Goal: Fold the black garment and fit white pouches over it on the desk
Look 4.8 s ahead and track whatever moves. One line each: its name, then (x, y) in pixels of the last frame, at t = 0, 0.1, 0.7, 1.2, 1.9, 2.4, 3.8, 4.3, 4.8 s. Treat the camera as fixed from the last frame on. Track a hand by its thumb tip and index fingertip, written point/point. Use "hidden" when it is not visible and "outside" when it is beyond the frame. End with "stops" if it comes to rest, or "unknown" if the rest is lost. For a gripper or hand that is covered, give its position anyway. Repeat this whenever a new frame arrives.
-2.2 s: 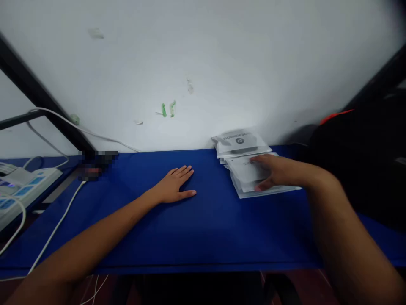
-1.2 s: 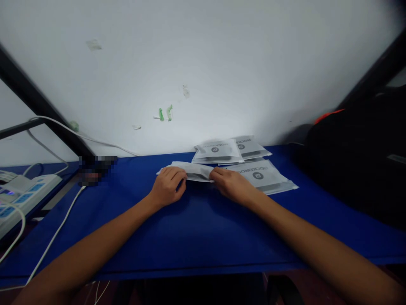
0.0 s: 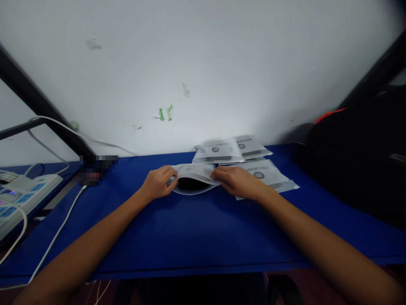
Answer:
white zip pouch: (194, 176) (194, 177) (193, 174) (192, 173) (188, 159) (184, 159) stops
black underwear: (192, 184) (192, 184) (195, 190) (190, 217) (191, 206) (196, 200) (184, 183) (182, 189) (188, 196)
left hand: (177, 177)/(176, 177) (177, 175)/(177, 174) (184, 188)/(196, 174) (189, 190)/(188, 173) (190, 165)/(188, 157) (203, 219)/(200, 180) (150, 178)/(155, 158) (151, 176)/(152, 167) (175, 198)/(173, 197)
right hand: (223, 178)/(213, 180) (223, 176)/(211, 178) (204, 187)/(194, 179) (207, 226)/(196, 223) (213, 199)/(197, 201) (205, 203)/(192, 186) (232, 188)/(216, 183) (232, 192)/(216, 184) (228, 191)/(227, 193)

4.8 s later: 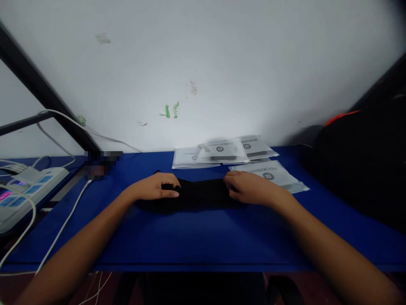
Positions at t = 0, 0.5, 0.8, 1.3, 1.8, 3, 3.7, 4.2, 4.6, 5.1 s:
white zip pouch: (270, 176) (270, 176) (270, 176) (270, 176) (263, 180) (196, 172) (184, 180) (197, 173) (199, 166) (196, 178)
black underwear: (193, 193) (195, 197) (196, 192) (199, 191) (195, 224) stops
black underwear: hidden hidden hidden hidden hidden hidden hidden hidden (200, 161) (196, 179)
left hand: (180, 195)/(178, 194) (182, 188)/(182, 183) (183, 203)/(186, 182) (179, 209)/(178, 204) (182, 219)/(190, 185) (175, 178)/(178, 182) (198, 202)/(200, 202) (173, 172)/(177, 174) (164, 164)/(164, 164) (186, 192)/(188, 183)
right hand: (233, 190)/(231, 193) (218, 186)/(214, 181) (222, 198)/(218, 191) (229, 204)/(229, 200) (262, 198)/(238, 176) (213, 181)/(206, 172) (207, 199)/(201, 202) (225, 178)/(219, 181) (232, 164)/(231, 166) (227, 179)/(218, 180)

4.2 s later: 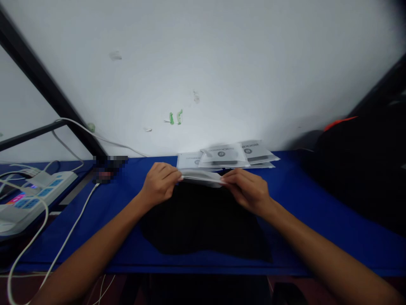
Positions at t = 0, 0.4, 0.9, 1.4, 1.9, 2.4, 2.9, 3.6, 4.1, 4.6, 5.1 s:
white zip pouch: (201, 177) (203, 171) (200, 181) (200, 179) (202, 178) (199, 181) (197, 177) (198, 175) (203, 172) (199, 164) (201, 167)
black underwear: hidden (203, 166) (199, 182) (196, 197) (194, 202) (192, 211) (198, 209) stops
left hand: (178, 176)/(181, 178) (169, 168)/(169, 168) (190, 195)/(192, 187) (193, 188)/(192, 188) (178, 196)/(200, 183) (176, 208)/(194, 189) (178, 192)/(191, 184) (171, 177)/(183, 175) (180, 176)/(187, 169) (185, 171)/(189, 169) (192, 175)/(195, 175)
right hand: (227, 182)/(222, 185) (234, 168)/(233, 170) (229, 183)/(220, 184) (203, 203)/(193, 186) (202, 214)/(196, 205) (210, 227)/(190, 207) (222, 220)/(200, 205) (221, 232)/(201, 216) (218, 228)/(199, 215) stops

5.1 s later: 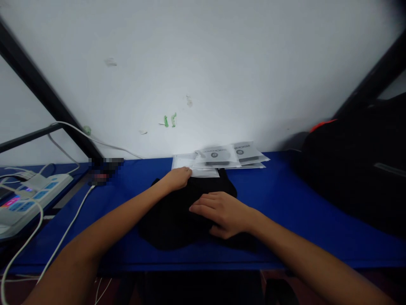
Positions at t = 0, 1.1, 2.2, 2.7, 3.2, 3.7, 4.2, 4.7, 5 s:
white zip pouch: (195, 168) (183, 161) stops
black underwear: (191, 208) (199, 193) (185, 195) (189, 192) (196, 187) (194, 193) (195, 194) (194, 198) (194, 209)
left hand: (186, 176)/(190, 176) (204, 196)/(206, 172) (149, 204)/(157, 174) (159, 180)/(160, 172) (175, 175)/(176, 178) (174, 198)/(173, 192) (167, 191)/(168, 189) (165, 200)/(165, 195) (158, 216)/(157, 214)
right hand: (209, 225)/(190, 213) (213, 201)/(192, 193) (243, 198)/(231, 201) (235, 200)/(223, 190) (223, 176)/(221, 175) (219, 200)/(218, 191) (227, 201)/(227, 201) (232, 201)/(230, 201) (239, 213)/(239, 211)

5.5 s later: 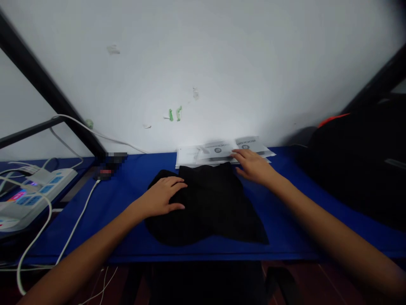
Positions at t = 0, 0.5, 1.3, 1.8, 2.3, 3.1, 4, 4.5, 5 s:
white zip pouch: (218, 152) (217, 151) (191, 166) (189, 176) (190, 176) (199, 168) (199, 173) (199, 158) (200, 156)
black underwear: hidden hidden hidden hidden hidden (198, 164) (201, 189) (202, 197) (198, 191)
left hand: (185, 206)/(187, 188) (185, 233)/(193, 190) (173, 168)/(164, 150) (195, 189)/(199, 190) (201, 193)/(202, 194) (180, 169)/(175, 165) (191, 186)/(196, 176) (179, 152)/(183, 145) (199, 163)/(190, 159)
right hand: (237, 167)/(229, 159) (229, 157)/(228, 159) (215, 188)/(206, 186) (212, 192)/(205, 190) (214, 195)/(204, 195) (230, 170)/(228, 167) (209, 188)/(200, 183) (226, 225)/(203, 204) (211, 204)/(198, 191)

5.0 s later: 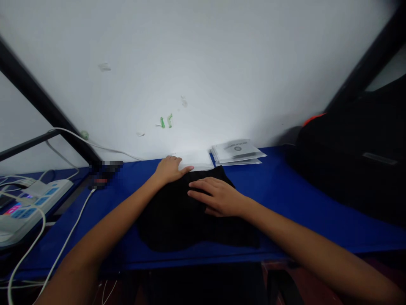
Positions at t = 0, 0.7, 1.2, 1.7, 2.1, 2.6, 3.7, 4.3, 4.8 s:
white zip pouch: (239, 149) (239, 149) (239, 149) (239, 149) (239, 149) (239, 149) (235, 152) (213, 167) (191, 184)
black underwear: (190, 195) (192, 197) (186, 192) (189, 193) (195, 192) (197, 192) (195, 214) stops
left hand: (192, 168)/(183, 164) (172, 219)/(177, 189) (150, 190)/(154, 177) (162, 176)/(160, 171) (177, 201)/(179, 198) (184, 194)/(181, 189) (183, 232)/(188, 195) (187, 221)/(186, 190) (170, 192)/(173, 194)
right hand: (202, 207)/(188, 195) (235, 191)/(216, 193) (242, 194)/(227, 195) (235, 202)/(222, 189) (230, 189)/(224, 187) (218, 178)/(217, 170) (242, 160)/(234, 155) (211, 173)/(205, 172) (219, 191)/(215, 189)

